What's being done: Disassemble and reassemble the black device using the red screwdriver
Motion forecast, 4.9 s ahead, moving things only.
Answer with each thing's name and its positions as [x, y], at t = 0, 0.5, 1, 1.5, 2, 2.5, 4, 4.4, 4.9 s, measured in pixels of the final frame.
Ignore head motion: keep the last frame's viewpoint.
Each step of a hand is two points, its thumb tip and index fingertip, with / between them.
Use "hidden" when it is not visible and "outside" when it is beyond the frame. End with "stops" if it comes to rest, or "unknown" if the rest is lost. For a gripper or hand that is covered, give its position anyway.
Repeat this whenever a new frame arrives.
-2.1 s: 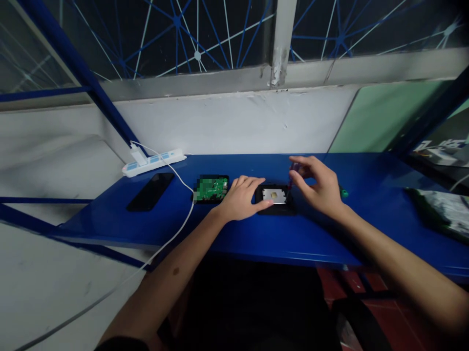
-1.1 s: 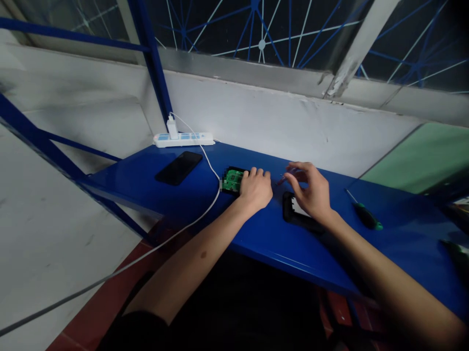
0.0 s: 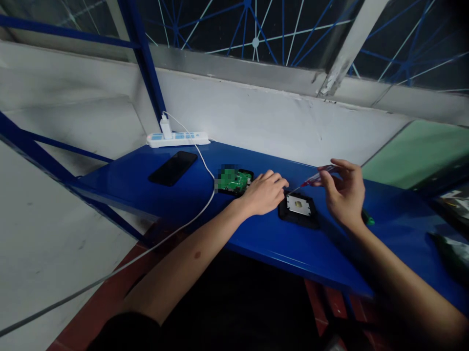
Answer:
left hand: [284, 189]/[287, 188] [280, 195]/[288, 195] [279, 195]/[286, 197] [282, 197]/[288, 202] [282, 196]/[287, 204] [284, 198]/[288, 195] [295, 227]/[295, 195] stops
right hand: [321, 175]/[331, 163] [326, 178]/[333, 170] [324, 178]/[329, 172] [326, 178]/[330, 172] [306, 173]/[303, 163] [311, 175]/[305, 159] [310, 176]/[309, 164] [307, 178]/[310, 163] [318, 177]/[314, 157]

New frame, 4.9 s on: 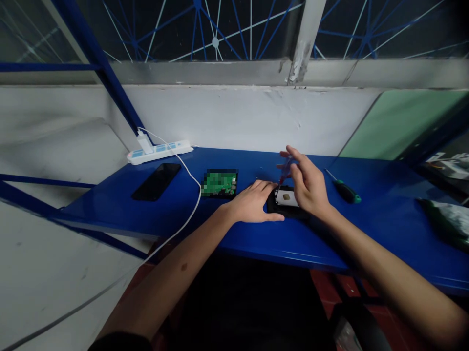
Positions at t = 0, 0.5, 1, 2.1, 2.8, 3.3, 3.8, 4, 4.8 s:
red screwdriver: [284, 175] [284, 174] [284, 175] [284, 175] [284, 176] [284, 176] [282, 177] [282, 174] [314, 172]
right hand: [293, 166]/[285, 147] [292, 167]/[284, 150] [289, 169]/[282, 151] [284, 171]/[282, 155] [282, 171]/[281, 156] [286, 167]/[284, 154] [282, 166]/[282, 156] [283, 169]/[280, 153] [311, 170]/[316, 165]

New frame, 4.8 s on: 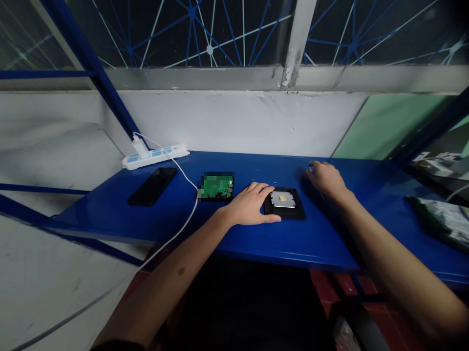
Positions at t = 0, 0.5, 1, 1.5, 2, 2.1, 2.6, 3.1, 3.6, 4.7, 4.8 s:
black cover with metal plate: [284, 203] [282, 203] [289, 206] [320, 218] stops
green circuit board: [216, 186] [216, 186] [216, 186] [216, 186] [216, 186] [225, 183] [221, 193] [273, 206] [271, 201] stops
black device case tray: [217, 189] [217, 189] [217, 189] [217, 189] [217, 189] [228, 186] [223, 196] [275, 209] [273, 204] stops
left hand: [281, 221]/[276, 188] [282, 221]/[275, 188] [289, 226]/[284, 190] [327, 241]/[317, 197] [257, 197]/[246, 172] [242, 199]/[234, 169] [220, 211]/[226, 171] [278, 230]/[271, 183] [271, 222]/[265, 179] stops
right hand: [306, 172]/[310, 166] [312, 167]/[321, 165] [327, 165]/[324, 165] [320, 169]/[316, 168] [317, 171]/[314, 171] [317, 171]/[314, 171] [317, 172]/[315, 172] [317, 173]/[315, 172] [296, 181]/[294, 174] [290, 224]/[288, 201] [290, 224]/[288, 200]

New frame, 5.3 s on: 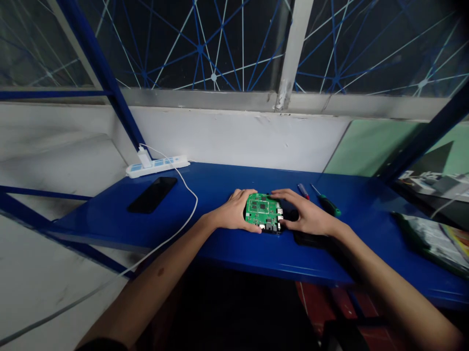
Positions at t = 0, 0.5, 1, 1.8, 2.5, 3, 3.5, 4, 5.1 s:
green circuit board: [263, 213] [264, 211] [266, 205] [267, 202] [267, 197] [267, 196] [268, 197] [266, 201] [267, 203]
left hand: [260, 236]/[258, 193] [260, 236]/[259, 190] [260, 224]/[255, 179] [253, 219]/[261, 179] [258, 218]/[260, 177] [258, 216]/[260, 177] [257, 216]/[260, 178] [262, 222]/[267, 183] [271, 234]/[263, 176]
right hand: [283, 221]/[270, 198] [284, 221]/[273, 190] [283, 215]/[280, 185] [284, 215]/[280, 183] [273, 220]/[275, 180] [274, 219]/[279, 178] [273, 219]/[278, 179] [271, 220]/[275, 180] [269, 230]/[276, 178]

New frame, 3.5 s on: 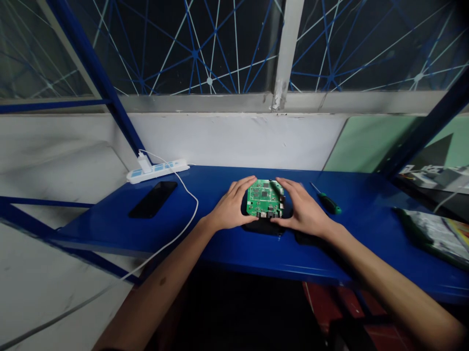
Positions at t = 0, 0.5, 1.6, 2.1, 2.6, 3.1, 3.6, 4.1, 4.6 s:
left hand: [257, 217]/[258, 179] [262, 223]/[266, 183] [271, 235]/[260, 177] [266, 221]/[250, 171] [263, 219]/[256, 175] [262, 223]/[257, 177] [261, 221]/[257, 178] stops
right hand: [273, 220]/[276, 180] [271, 221]/[273, 181] [269, 230]/[273, 178] [273, 219]/[281, 173] stops

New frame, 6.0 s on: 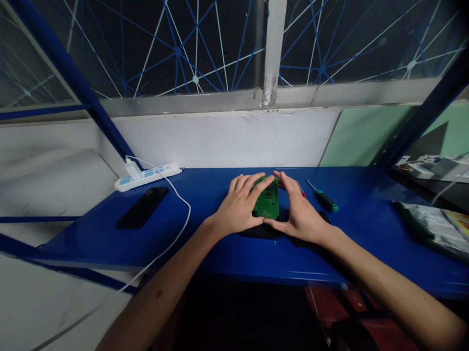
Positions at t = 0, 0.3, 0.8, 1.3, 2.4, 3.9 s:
green circuit board: [266, 199] [263, 202] [262, 197] [260, 201] [260, 203] [259, 208]
left hand: [264, 216]/[274, 179] [269, 228]/[261, 172] [266, 221]/[254, 172] [259, 223]/[256, 177] [260, 225]/[255, 180] [259, 241]/[252, 182]
right hand: [269, 219]/[280, 171] [266, 232]/[276, 173] [267, 221]/[278, 172] [268, 222]/[273, 175] [268, 223]/[272, 175] [280, 220]/[273, 178]

